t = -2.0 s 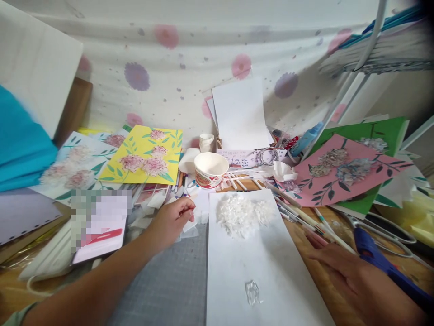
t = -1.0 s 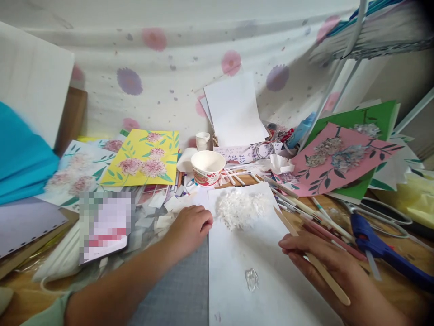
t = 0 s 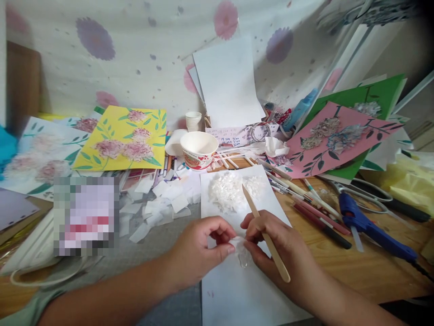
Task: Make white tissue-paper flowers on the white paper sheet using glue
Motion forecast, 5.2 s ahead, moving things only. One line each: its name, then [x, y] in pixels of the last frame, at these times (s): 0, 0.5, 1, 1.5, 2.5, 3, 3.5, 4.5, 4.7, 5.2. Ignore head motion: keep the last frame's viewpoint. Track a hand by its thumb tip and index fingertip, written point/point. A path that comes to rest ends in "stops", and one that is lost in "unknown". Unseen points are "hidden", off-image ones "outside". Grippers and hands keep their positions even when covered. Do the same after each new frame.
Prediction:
wooden craft stick: [267, 235] [283, 214] [279, 213] [264, 221] [283, 211] hidden hidden [251, 229] [250, 229] [246, 229]
white tissue paper piece: [237, 244] [240, 241] [234, 223] [240, 244] [236, 243] [236, 243] [236, 243] hidden hidden hidden
white tissue paper piece: hidden hidden hidden hidden hidden [190, 198] [193, 210] [233, 244] [233, 246] [232, 254]
left hand: [233, 247]/[233, 243] [239, 236]/[238, 240] [232, 226]/[232, 236] [238, 244]/[237, 248] [156, 186]/[161, 187] [193, 209]/[193, 196] [201, 207]/[203, 211] [229, 250]/[229, 257] [229, 249]/[229, 254] [221, 263]/[233, 252]
right hand: [252, 245]/[250, 245] [268, 211]/[254, 202] [267, 209]/[266, 216] [257, 210]/[259, 225] [279, 198]/[272, 210] unknown

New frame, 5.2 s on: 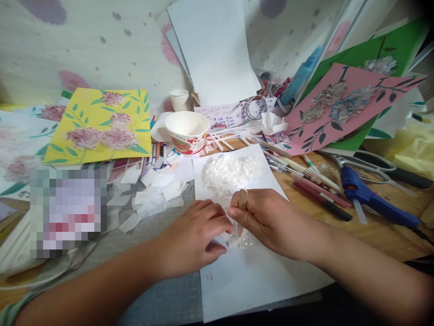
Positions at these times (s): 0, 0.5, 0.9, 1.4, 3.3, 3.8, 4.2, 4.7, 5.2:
wooden craft stick: [241, 212] [278, 193] [272, 223] [270, 216] hidden hidden hidden [334, 201] [335, 204]
white tissue paper piece: [229, 238] [234, 232] [234, 232] [236, 228] [237, 236] [237, 236] [237, 236] hidden hidden
white tissue paper piece: hidden hidden hidden hidden hidden [177, 202] [169, 195] [244, 212] [256, 209]
left hand: [218, 247]/[230, 235] [220, 232]/[220, 241] [220, 234]/[222, 242] [227, 240]/[228, 248] [147, 191]/[151, 193] [175, 201]/[184, 201] [177, 196]/[178, 203] [244, 201]/[248, 208] [246, 201]/[252, 208]
right hand: [229, 210]/[239, 226] [264, 189]/[268, 208] [260, 223]/[263, 242] [260, 213]/[264, 232] unknown

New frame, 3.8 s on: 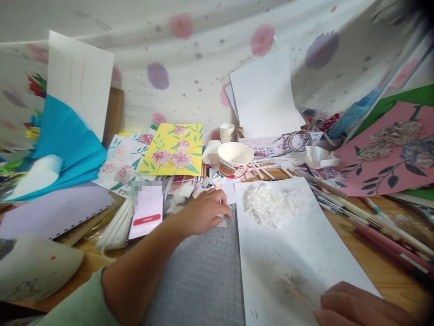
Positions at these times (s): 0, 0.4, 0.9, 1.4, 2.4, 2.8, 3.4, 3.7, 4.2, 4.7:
wooden craft stick: hidden hidden [426, 264] [428, 268] [379, 269] [381, 264] [416, 267] [384, 261] [376, 259] [350, 260]
white tissue paper piece: [222, 220] [221, 212] [295, 247] [309, 247] [298, 265] [306, 266] [305, 264] [300, 258] [304, 264] [299, 273]
left hand: [221, 219]/[229, 220] [227, 215]/[228, 221] [295, 235]/[301, 244] [297, 236]/[305, 246] [289, 260]/[294, 270] [299, 259]/[304, 266] [300, 247]/[306, 258] [293, 246]/[300, 256] [294, 256]/[301, 267] [286, 260]/[293, 272]

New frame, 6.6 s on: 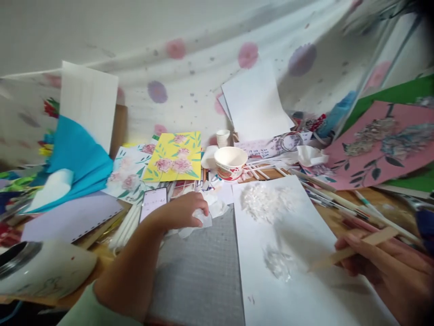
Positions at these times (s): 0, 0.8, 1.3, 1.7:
wooden craft stick: [347, 240] [380, 239] [372, 235] [369, 238]
white tissue paper piece: [202, 217] [255, 224] [290, 226] [287, 230]
left hand: [200, 222]/[206, 217] [260, 229]/[248, 222] [293, 226]/[292, 222] [280, 222]/[296, 219]

